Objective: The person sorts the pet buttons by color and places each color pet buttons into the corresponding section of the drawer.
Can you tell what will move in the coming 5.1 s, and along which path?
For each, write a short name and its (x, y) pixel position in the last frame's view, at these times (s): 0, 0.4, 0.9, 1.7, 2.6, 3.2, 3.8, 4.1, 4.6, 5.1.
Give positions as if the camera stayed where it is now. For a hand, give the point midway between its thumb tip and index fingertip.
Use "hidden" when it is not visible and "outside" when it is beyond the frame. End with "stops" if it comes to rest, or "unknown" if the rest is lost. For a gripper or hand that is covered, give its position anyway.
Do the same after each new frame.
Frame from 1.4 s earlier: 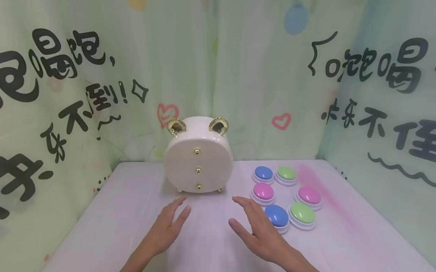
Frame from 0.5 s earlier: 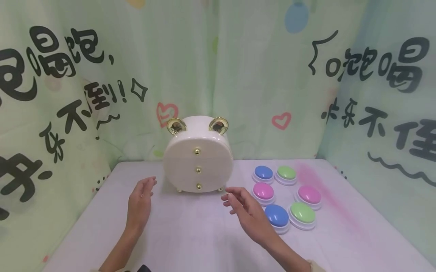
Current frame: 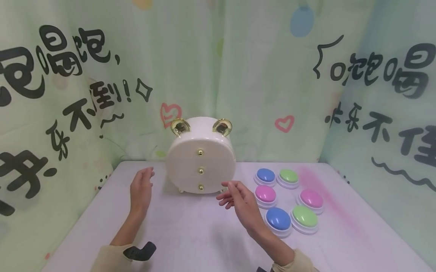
cream top drawer with gold knob: (200, 150) (200, 150) (200, 150) (200, 150) (199, 151) (200, 154) (201, 156) (201, 158) (201, 161) (202, 164)
left hand: (158, 167) (161, 157) (170, 151) (173, 147) (175, 150) stops
right hand: (230, 183) (225, 178) (215, 169) (205, 160) (207, 154) (207, 159) (207, 163) (207, 167) (207, 171) (207, 177)

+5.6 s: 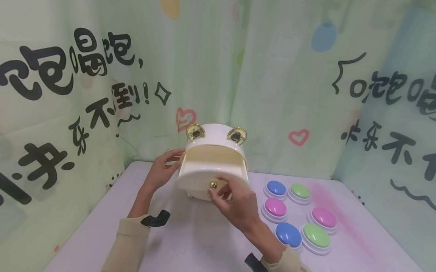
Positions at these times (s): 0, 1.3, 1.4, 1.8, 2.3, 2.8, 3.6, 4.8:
right hand: (220, 184) (280, 177) (283, 179) (298, 187) (308, 199) (310, 208) (312, 222) (311, 225)

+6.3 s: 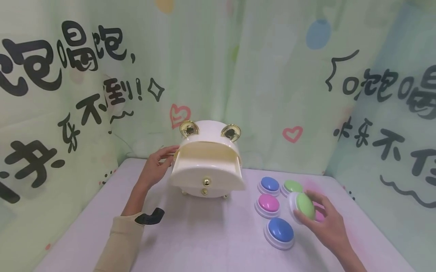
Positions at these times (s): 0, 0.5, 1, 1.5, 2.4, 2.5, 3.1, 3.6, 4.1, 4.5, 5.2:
green pet button: (302, 207) (294, 198) (283, 190) (269, 177) (248, 160) (246, 159) (236, 156) (229, 158) (222, 165) stops
right hand: (304, 198) (296, 191) (286, 184) (274, 173) (254, 157) (251, 156) (240, 155) (233, 155) (235, 156) (246, 155) (275, 157)

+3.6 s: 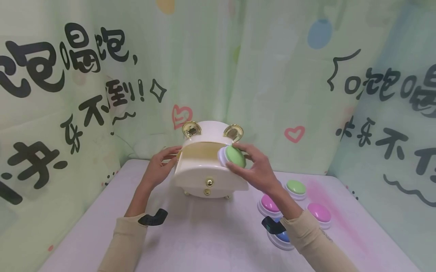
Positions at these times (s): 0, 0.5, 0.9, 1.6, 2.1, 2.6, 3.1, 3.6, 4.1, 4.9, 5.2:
green pet button: (232, 158) (225, 165) stops
right hand: (236, 155) (238, 157) (248, 155) (277, 157) (284, 163) (291, 169) (292, 173) (294, 178) (298, 179) (296, 182) (296, 183)

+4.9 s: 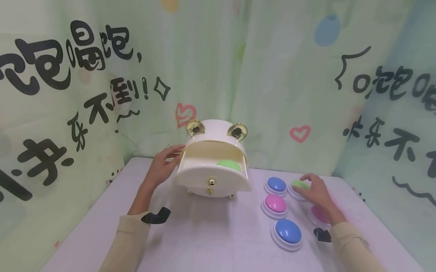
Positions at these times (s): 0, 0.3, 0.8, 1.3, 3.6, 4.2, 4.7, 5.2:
green pet button: (298, 188) (298, 188) (298, 188) (297, 186) (306, 178) (298, 173) (293, 169) (286, 166)
right hand: (301, 182) (301, 183) (304, 185) (303, 186) (311, 177) (303, 174) (298, 172) (292, 171)

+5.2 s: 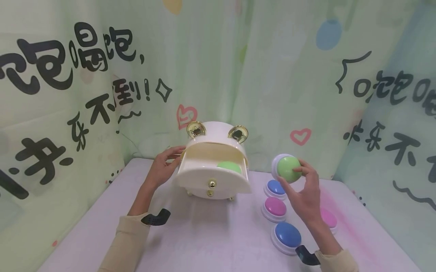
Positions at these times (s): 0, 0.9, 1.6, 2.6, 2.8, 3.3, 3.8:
green pet button: (287, 168) (274, 166) (260, 161) (235, 154) (232, 153) (225, 156) (198, 162)
right hand: (292, 173) (280, 174) (267, 169) (245, 158) (243, 156) (235, 158) (229, 158)

